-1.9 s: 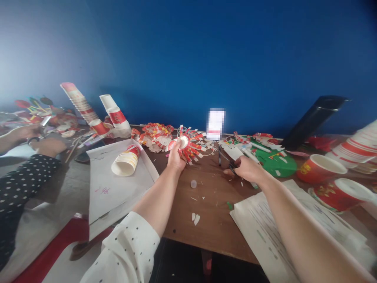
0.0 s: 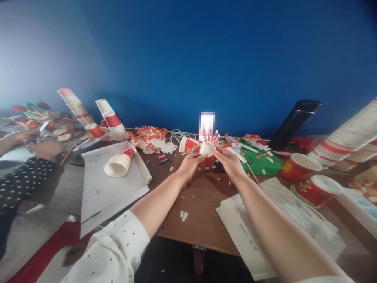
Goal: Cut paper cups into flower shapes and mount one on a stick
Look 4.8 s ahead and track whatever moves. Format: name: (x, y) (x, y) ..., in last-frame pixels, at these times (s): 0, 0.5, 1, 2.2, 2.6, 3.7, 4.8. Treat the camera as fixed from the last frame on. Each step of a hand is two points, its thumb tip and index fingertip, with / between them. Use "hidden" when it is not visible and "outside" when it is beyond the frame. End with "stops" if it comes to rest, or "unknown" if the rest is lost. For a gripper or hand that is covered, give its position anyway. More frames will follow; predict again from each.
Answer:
black-handled scissors: (219, 164) hidden hidden hidden hidden hidden (236, 138)
red and white paper cup cut into petals: (207, 149) (219, 162) (202, 161) (199, 166) (200, 166) (195, 161) (194, 147)
left hand: (207, 155)/(208, 156) (200, 155)/(205, 158) (200, 163)/(194, 163) (193, 166)/(194, 169) (193, 167)/(195, 169) (194, 161)/(184, 165) (191, 150)/(190, 148)
right hand: (214, 151)/(213, 152) (221, 154)/(221, 158) (209, 160)/(206, 155) (205, 167)/(205, 171) (206, 165)/(206, 166) (218, 162)/(221, 163) (234, 142)/(233, 143)

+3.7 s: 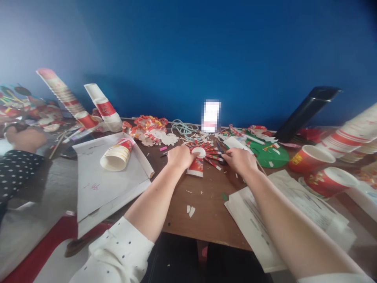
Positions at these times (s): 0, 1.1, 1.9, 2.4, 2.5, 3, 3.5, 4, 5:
black-handled scissors: hidden (247, 128) (220, 159) (220, 155) (220, 155) (220, 155) (220, 155) (220, 154) (214, 154)
red and white paper cup cut into petals: (199, 153) (198, 138) (195, 134) (204, 139) (206, 140) (206, 140) (205, 140) (204, 141) (202, 144)
left hand: (199, 153)/(188, 158) (195, 142)/(194, 139) (189, 134)/(188, 133) (196, 139)/(196, 137) (197, 140)/(197, 138) (200, 143)/(198, 145) stops
right hand: (224, 155)/(226, 156) (245, 133)/(243, 133) (216, 162)/(210, 161) (216, 159)/(213, 158) (217, 159)/(214, 159) (215, 158)/(212, 156) (216, 159)/(212, 156) (215, 160)/(211, 157) (210, 160)/(209, 161)

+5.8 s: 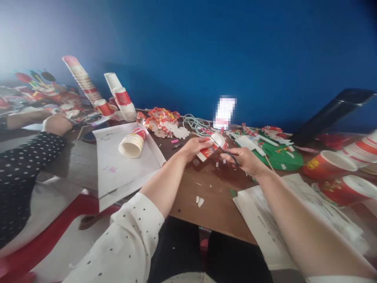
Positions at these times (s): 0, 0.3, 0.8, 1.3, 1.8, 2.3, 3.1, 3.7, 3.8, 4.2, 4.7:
black-handled scissors: (227, 153) (225, 153) (226, 152) (226, 152) (225, 153) (225, 152) (224, 154) (232, 153) (226, 155) (228, 155) (254, 136)
left hand: (215, 143)/(214, 143) (215, 142)/(214, 142) (215, 143)/(215, 144) (217, 146)/(217, 146) (217, 145)/(217, 145) (216, 145)/(216, 146) (218, 149)/(217, 150) (220, 149)/(219, 150) (220, 149)/(219, 151) (220, 152)/(219, 153) (194, 130)/(194, 129)
right hand: (221, 157)/(220, 159) (220, 156)/(219, 158) (221, 155)/(221, 159) (222, 154)/(226, 163) (220, 156)/(222, 162) (221, 155)/(225, 162) (222, 157)/(228, 165) (221, 157)/(225, 164) (221, 158)/(225, 165) (221, 158)/(225, 165) (249, 143)/(254, 138)

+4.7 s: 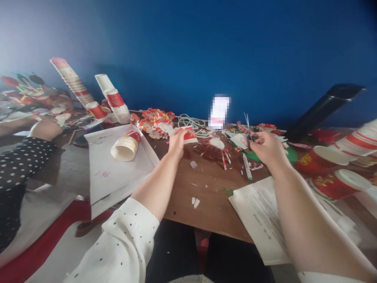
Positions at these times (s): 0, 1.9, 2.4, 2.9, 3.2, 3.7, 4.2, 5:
black-handled scissors: (249, 134) hidden hidden hidden hidden hidden hidden (239, 149)
red and white paper cup cut into petals: (217, 145) (229, 137) (220, 138) (229, 135) (228, 135) (218, 137) (215, 137) (203, 137)
red and white cup wall piece: (189, 136) (185, 146) stops
left hand: (189, 130)/(189, 129) (215, 134)/(210, 135) (215, 142)/(213, 139) (219, 146)/(217, 143) (221, 144)/(217, 142) (217, 142)/(214, 143) (214, 142)/(212, 144) (208, 140)/(206, 141)
right hand: (244, 141)/(249, 136) (230, 142)/(232, 140) (224, 143)/(225, 142) (227, 142)/(230, 141) (224, 143)/(227, 143) (216, 144)/(218, 145) (217, 144)/(220, 145) (242, 148)/(244, 148)

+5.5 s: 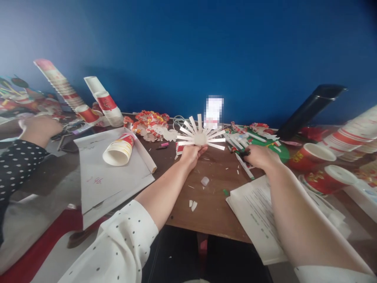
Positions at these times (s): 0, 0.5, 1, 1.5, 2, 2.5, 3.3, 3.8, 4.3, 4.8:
black-handled scissors: (243, 152) (240, 141) (230, 158) (223, 155) (224, 155) (222, 154) (222, 154) (221, 154) (225, 154) (222, 154)
left hand: (204, 145)/(202, 141) (201, 140)/(198, 141) (199, 137)/(198, 139) stops
right hand: (244, 157)/(244, 152) (242, 150)/(234, 140) (227, 165)/(223, 158) (225, 162)/(220, 155) (224, 159)/(219, 156) (224, 160)/(219, 157) (222, 159)/(218, 157) (222, 158)/(218, 158) (225, 155)/(219, 158) (220, 159)/(218, 158)

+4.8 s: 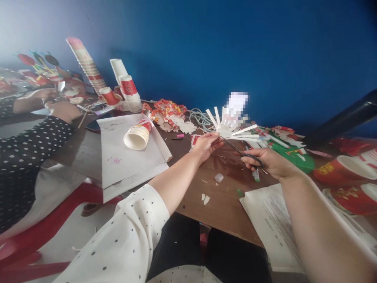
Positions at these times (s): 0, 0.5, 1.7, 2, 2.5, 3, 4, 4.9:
black-handled scissors: (242, 153) (242, 153) (237, 149) (236, 149) (238, 150) (237, 151) (239, 150) (228, 148)
red and white paper cup cut into petals: (225, 131) (224, 132) (226, 132) (225, 132) (214, 128) (222, 129) (228, 133) (227, 137)
right hand: (240, 158)/(235, 157) (240, 158)/(234, 154) (235, 153)/(229, 153) (233, 153)/(229, 155) (236, 156)/(230, 153) (236, 157)/(229, 154) (235, 154)/(229, 152) (226, 147)/(224, 152)

